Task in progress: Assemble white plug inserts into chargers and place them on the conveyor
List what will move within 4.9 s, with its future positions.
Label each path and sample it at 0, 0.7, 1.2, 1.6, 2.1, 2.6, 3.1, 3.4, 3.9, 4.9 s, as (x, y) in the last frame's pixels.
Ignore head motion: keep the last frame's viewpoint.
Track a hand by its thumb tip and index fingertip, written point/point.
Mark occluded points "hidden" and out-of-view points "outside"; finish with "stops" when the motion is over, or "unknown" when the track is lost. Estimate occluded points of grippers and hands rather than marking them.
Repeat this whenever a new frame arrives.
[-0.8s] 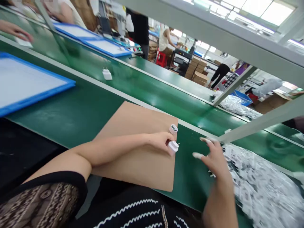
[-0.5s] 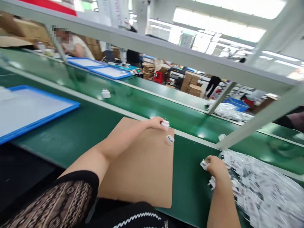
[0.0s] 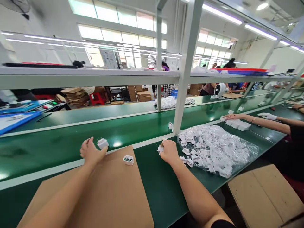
white charger: (103, 144) (33, 162) stops
white charger: (128, 160) (131, 164) (127, 175) (122, 177) (119, 179) (120, 168) (107, 140) (102, 144) stops
white charger: (171, 126) (171, 126) (171, 126) (171, 126) (171, 126) (171, 126) (171, 126) (171, 126) (131, 147) (134, 174)
white plug insert: (161, 149) (148, 153) (138, 162) (129, 173) (131, 172) hidden hidden hidden hidden hidden
white plug insert: hidden hidden (165, 149) (165, 149) (165, 149) (159, 150) (153, 151) (151, 153) (150, 150) (131, 174)
left hand: (107, 147)/(97, 138) (136, 167)/(135, 164) (136, 175)/(135, 170) (135, 176)/(133, 174) (135, 177)/(133, 174) (133, 167)/(132, 163) (115, 141)/(105, 138) (134, 135)/(123, 131) (135, 148)/(135, 145) (136, 175)/(134, 175)
right hand: (162, 152)/(161, 147) (148, 155)/(148, 148) (138, 162)/(137, 157) (133, 170)/(126, 168) (137, 169)/(130, 169) (151, 155)/(149, 145) (157, 153)/(152, 150) (154, 157)/(148, 153) (148, 151)/(150, 146) (137, 171)/(130, 170)

